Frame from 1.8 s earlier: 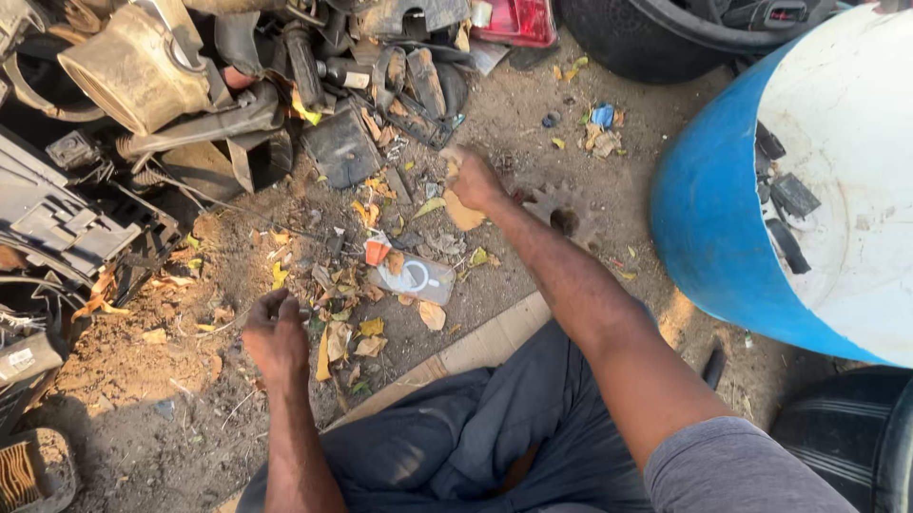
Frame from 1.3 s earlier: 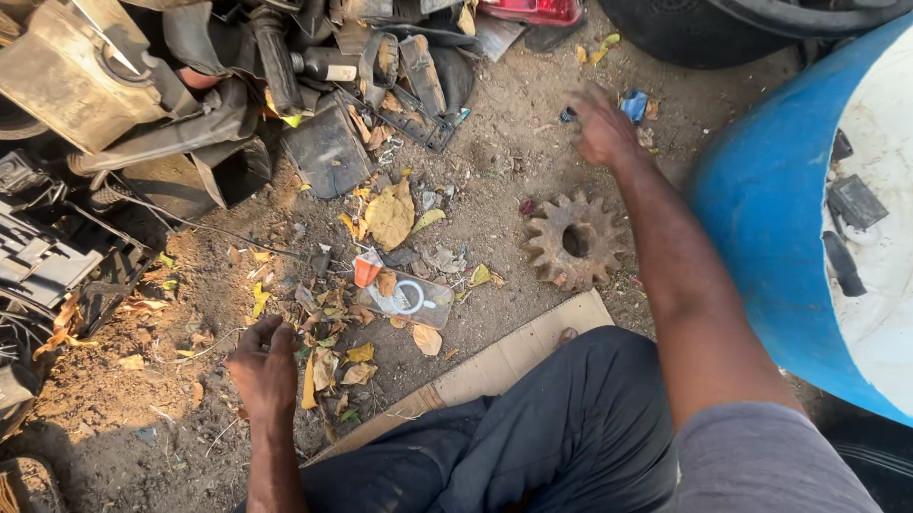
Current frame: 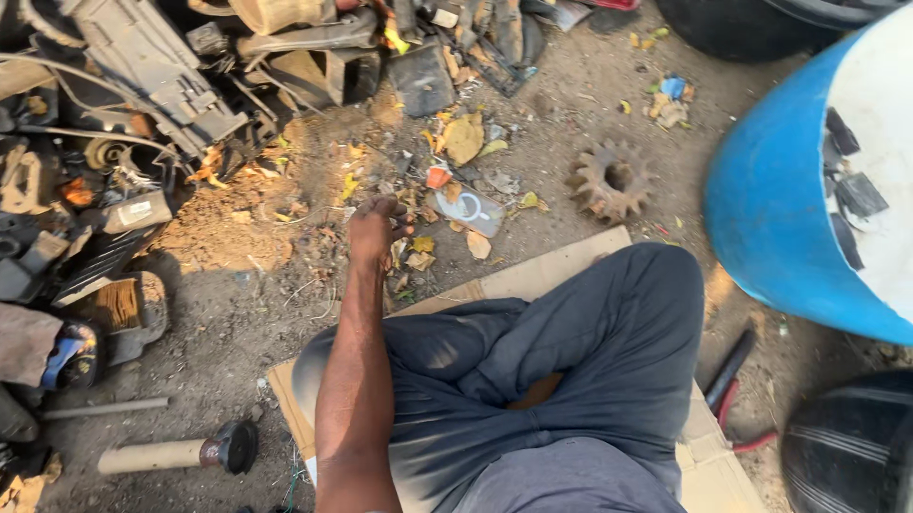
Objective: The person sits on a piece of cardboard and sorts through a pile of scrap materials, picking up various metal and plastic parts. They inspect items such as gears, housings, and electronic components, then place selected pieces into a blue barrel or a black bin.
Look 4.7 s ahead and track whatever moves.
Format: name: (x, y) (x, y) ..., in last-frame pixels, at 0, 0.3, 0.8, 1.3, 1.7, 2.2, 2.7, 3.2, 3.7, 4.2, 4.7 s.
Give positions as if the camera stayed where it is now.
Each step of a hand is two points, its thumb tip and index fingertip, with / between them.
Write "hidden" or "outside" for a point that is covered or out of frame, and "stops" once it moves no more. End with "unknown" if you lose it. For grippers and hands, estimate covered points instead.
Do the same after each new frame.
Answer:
clear phone case with white ring: (469, 208) (469, 208) (552, 153) (554, 168) hidden hidden hidden hidden hidden hidden hidden
large dry leaf: (462, 138) (462, 138) (462, 138) (462, 138) (462, 138) (462, 138) (462, 138) (462, 138) (462, 138) (462, 138) (535, 100)
small cream plastic piece: hidden hidden hidden hidden hidden (556, 209) (784, 193) hidden hidden hidden hidden
orange and white scrap: (438, 177) (438, 177) (438, 177) (438, 177) (438, 177) (438, 177) (438, 177) (438, 177) (438, 177) (540, 82) (559, 93)
left hand: (390, 197)/(401, 199) (416, 216)/(409, 216) (397, 204)/(389, 205) (379, 213)/(380, 213) (480, 236)/(482, 208) (320, 218)/(317, 215) (361, 199)/(352, 214) (352, 189)/(354, 195) (276, 200)/(279, 194) (329, 181)/(329, 176) (353, 177)/(351, 177)
right hand: (849, 392)/(867, 389) (585, 274)/(592, 253) (588, 158)/(571, 151) (626, 182)/(626, 162) (538, 207)/(527, 202) (571, 220)/(567, 203) (783, 205)/(791, 204) (450, 300)/(429, 287) (365, 256)/(350, 221) (514, 152)/(517, 149) (537, 143)/(537, 136)

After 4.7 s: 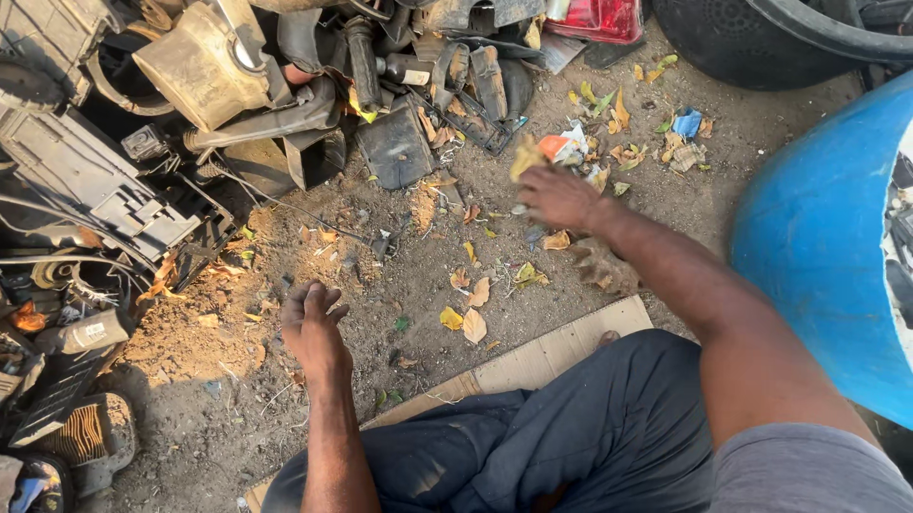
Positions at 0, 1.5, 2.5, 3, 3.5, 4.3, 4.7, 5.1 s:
large dry leaf: (526, 157) (685, 101) stops
orange and white scrap: (553, 147) (635, 76) stops
long grey ribbed plastic panel: (88, 178) (88, 178) (59, 140) (74, 141) (133, 132) (173, 228) (204, 220) (151, 283)
curved grey plastic rim: hidden hidden hidden hidden outside (508, 295) stops
wide dark pipe section: hidden hidden hidden hidden hidden hidden (442, 52) (426, 317)
dark grey paddle-shaped panel: hidden hidden hidden hidden hidden hidden (571, 22) (503, 156)
worn beige sheet: hidden hidden hidden hidden hidden (445, 49) (389, 46) (320, 150)
notched dark grey sheet: outside outside outside outside outside outside outside (391, 127)
left hand: (315, 290)/(316, 284) (340, 286)/(344, 278) (157, 157)/(43, 164) (148, 136)/(20, 139) (181, 220)/(116, 160) (171, 275)/(169, 267) (216, 259)/(214, 261) (193, 336)/(192, 334)
right hand: (532, 208)/(531, 197) (579, 178)/(582, 183) (338, 86)/(345, 56) unknown

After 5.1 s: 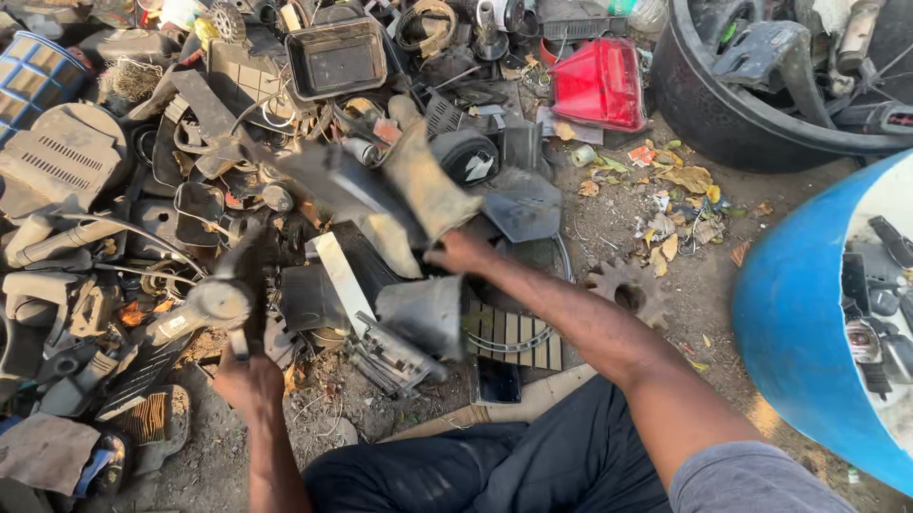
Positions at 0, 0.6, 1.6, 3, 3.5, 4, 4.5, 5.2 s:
red tail light with black backing: (599, 86) (588, 90) (401, 360) outside hidden hidden hidden hidden
long grey ribbed plastic panel: (228, 292) (276, 251) (299, 300) (299, 300) (299, 300) (299, 300) (303, 287) (225, 321)
grey moulded plastic cover: (392, 359) (392, 359) (392, 359) (392, 359) (392, 359) (392, 359) (392, 359) (493, 262)
worn beige sheet: (371, 200) (285, 192) stops
notched dark grey sheet: (428, 185) (419, 233) stops
left hand: (252, 338)/(250, 338) (331, 314)/(280, 301) (392, 391)/(380, 382) outside outside (406, 454)/(381, 430) (335, 379)/(328, 375) (298, 376)/(288, 362)
right hand: (428, 255)/(428, 229) (602, 114)/(620, 112) (469, 464)/(464, 464) unknown

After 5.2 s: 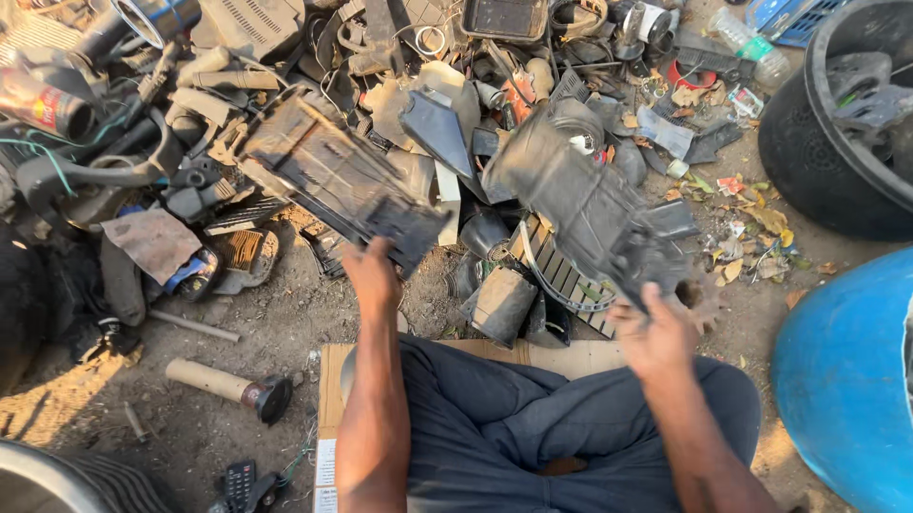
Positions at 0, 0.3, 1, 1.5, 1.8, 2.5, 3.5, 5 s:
long grey ribbed plastic panel: (342, 178) (471, 237) hidden hidden hidden hidden hidden hidden
grey moulded plastic cover: (585, 200) (495, 240) hidden hidden hidden hidden hidden hidden
brown slatted strip: (568, 278) (568, 278) (568, 278) (568, 278) (568, 278) (568, 278) (568, 278) (556, 307)
curved grey plastic rim: (559, 296) (559, 296) (559, 296) (559, 296) (559, 296) (559, 296) (559, 296) (712, 306)
dark grey dryer-shaped tool casing: hidden hidden (482, 240) (483, 238) (490, 229) (484, 275) (743, 247) hidden
wide dark pipe section: (502, 304) (502, 302) (501, 299) (589, 259) outside hidden outside outside
left hand: (386, 242)/(381, 229) (507, 301)/(502, 292) (517, 339)/(474, 277) (494, 266)/(489, 266) (503, 260)/(473, 206) (542, 340)/(527, 274) (541, 344)/(550, 309) (498, 296)/(489, 273)
right hand: (651, 281)/(636, 276) (551, 295)/(565, 287) (674, 227)/(708, 185) (610, 257)/(620, 242) outside (511, 328)/(513, 279) (731, 281)/(729, 283) (828, 298)/(821, 285)

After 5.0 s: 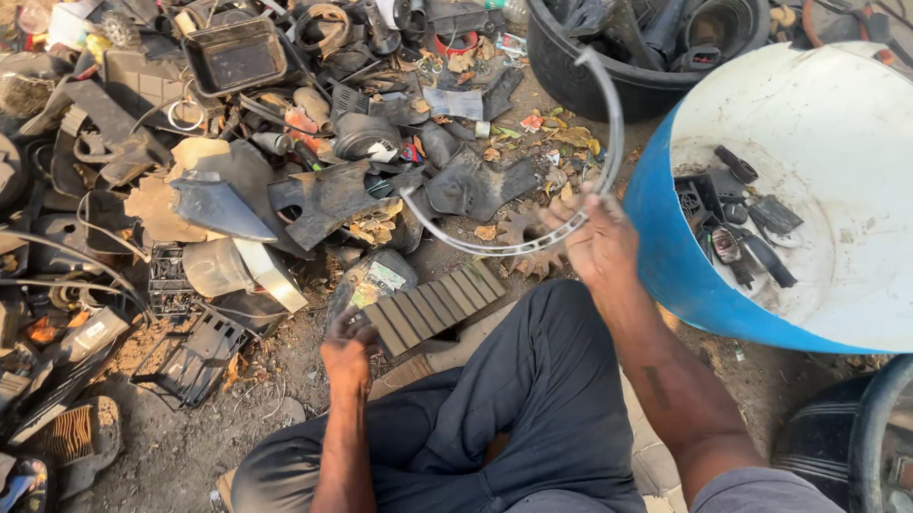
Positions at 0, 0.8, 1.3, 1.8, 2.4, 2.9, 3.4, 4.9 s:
black oil bottle with label: (374, 285) (374, 285) (373, 294) (374, 292) (376, 292) (353, 299) (353, 299) (370, 314)
brown slatted strip: (432, 306) (351, 338) (558, 240) (711, 193) (732, 193) stops
dark grey paddle-shaped panel: (478, 187) (478, 187) (478, 187) (478, 187) (477, 186) (358, 348) outside outside
left hand: (373, 326)/(358, 308) (274, 354)/(260, 339) (369, 304)/(342, 289) (373, 310)/(343, 287) (367, 314)/(346, 291) (308, 334)/(345, 309) outside (351, 352)/(324, 339)
right hand: (604, 200)/(597, 190) (439, 314)/(438, 291) (585, 244)/(591, 231) (754, 201)/(753, 202) (513, 161)/(533, 164) (410, 271)/(418, 274) (236, 219)/(264, 193) (365, 292)/(355, 281)

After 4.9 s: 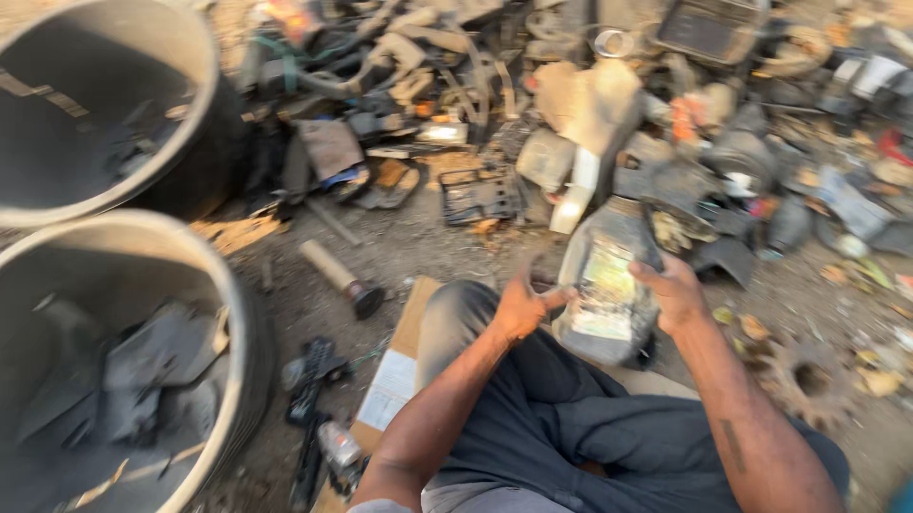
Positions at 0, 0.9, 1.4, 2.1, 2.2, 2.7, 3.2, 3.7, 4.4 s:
beige cylindrical housing: (545, 160) (545, 160) (545, 160) (545, 160) (545, 160) (545, 160) (552, 158) (536, 197) (534, 205)
worn beige sheet: (588, 103) (588, 103) (613, 90) (689, 291) (909, 312) hidden hidden hidden hidden
white rectangular casing: (575, 192) (575, 192) (575, 192) (575, 192) (575, 192) (628, 203) (646, 290) (634, 285) (634, 285)
orange and grey cylindrical part: hidden hidden hidden (618, 102) (618, 102) (618, 102) (618, 102) (612, 90) (797, 264)
left hand: (574, 294)/(558, 267) (577, 156)/(543, 139) (592, 113)/(590, 104) (557, 272)/(551, 258) (553, 248)/(543, 232) (612, 253)/(612, 241) (563, 196)/(561, 166) (532, 211)/(526, 213) (528, 218)/(522, 224)
right hand: (625, 266)/(619, 253) (597, 340)/(602, 314) (634, 282)/(649, 262) (747, 323)/(757, 325) outside (688, 284)/(691, 270) (674, 300)/(717, 287) (588, 136)/(583, 118) (805, 284)/(838, 266)

